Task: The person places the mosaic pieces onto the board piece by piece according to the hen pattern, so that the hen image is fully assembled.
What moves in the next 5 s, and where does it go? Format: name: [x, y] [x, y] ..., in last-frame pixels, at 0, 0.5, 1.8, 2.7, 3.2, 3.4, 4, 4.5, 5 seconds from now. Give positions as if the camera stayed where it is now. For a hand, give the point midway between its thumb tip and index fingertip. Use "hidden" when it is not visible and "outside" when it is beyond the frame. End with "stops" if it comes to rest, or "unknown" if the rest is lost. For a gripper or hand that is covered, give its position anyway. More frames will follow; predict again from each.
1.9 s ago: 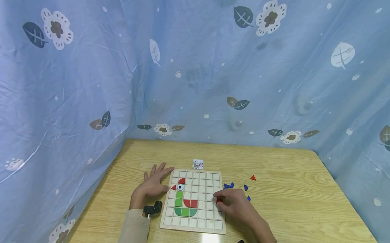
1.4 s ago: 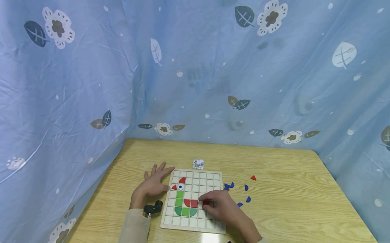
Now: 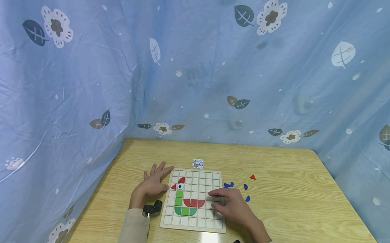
red triangle tile: [253, 177] [253, 177] [253, 177] [252, 177] [252, 177] [252, 178] [230, 189] [197, 209] [185, 219]
right hand: [211, 202] [241, 206] [259, 175] [252, 176] [253, 177] [253, 177] [230, 190] [196, 210] [181, 222]

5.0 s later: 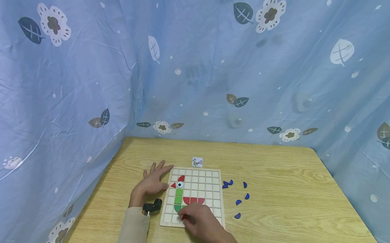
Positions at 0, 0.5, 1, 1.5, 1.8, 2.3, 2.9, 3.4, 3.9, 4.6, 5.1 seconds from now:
blue semicircle tile: [238, 216] [238, 216] [238, 216] [238, 216] [238, 217] [238, 217] [233, 210] [210, 196] [200, 195] stops
right hand: [180, 220] [181, 224] [186, 221] [220, 213] [233, 216] [237, 219] [233, 212] [209, 198] [198, 197] stops

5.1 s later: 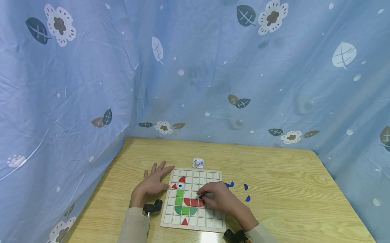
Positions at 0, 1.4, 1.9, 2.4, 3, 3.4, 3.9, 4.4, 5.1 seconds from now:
blue semicircle tile: [248, 198] [248, 198] [247, 200] [244, 195] [217, 188] [209, 189] stops
right hand: [201, 198] [248, 198] [247, 201] [243, 198] [216, 190] [208, 191] [209, 190] [230, 199] [243, 215]

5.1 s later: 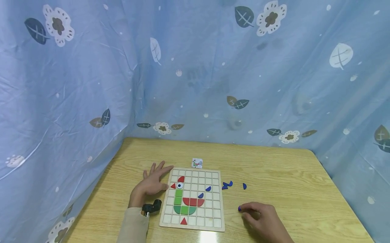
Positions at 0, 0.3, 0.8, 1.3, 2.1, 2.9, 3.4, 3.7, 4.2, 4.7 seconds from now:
blue semicircle tile: [240, 209] [238, 206] [235, 205] [221, 198] [208, 197] stops
blue semicircle tile: [244, 186] [244, 186] [244, 186] [244, 186] [244, 186] hidden hidden [247, 190] [248, 196] [247, 195]
right hand: [242, 214] [237, 207] [233, 207] [220, 200] [206, 200] [224, 187] [242, 184] [246, 189] [249, 196] [246, 197]

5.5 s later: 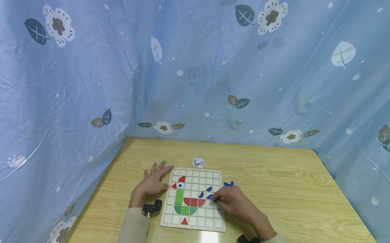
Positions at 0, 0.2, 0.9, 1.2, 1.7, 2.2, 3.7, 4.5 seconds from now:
blue semicircle tile: [217, 200] [211, 204] stops
blue semicircle tile: [232, 184] [232, 184] [232, 184] [232, 184] [232, 184] [234, 186] [228, 188] [216, 189]
right hand: [216, 203] [211, 206] [207, 209] [212, 202] [227, 184] [233, 188] [226, 190] [214, 191]

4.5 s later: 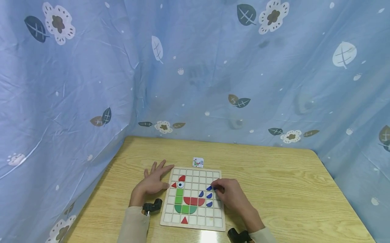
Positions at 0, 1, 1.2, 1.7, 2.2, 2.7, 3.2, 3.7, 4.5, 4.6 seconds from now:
blue semicircle tile: hidden [233, 200] [235, 203] [234, 198] [231, 197] [221, 195] [217, 195] stops
right hand: [214, 190] [232, 203] [237, 206] [234, 200] [229, 198] [219, 196] [215, 197] [215, 198] [233, 182] [234, 182]

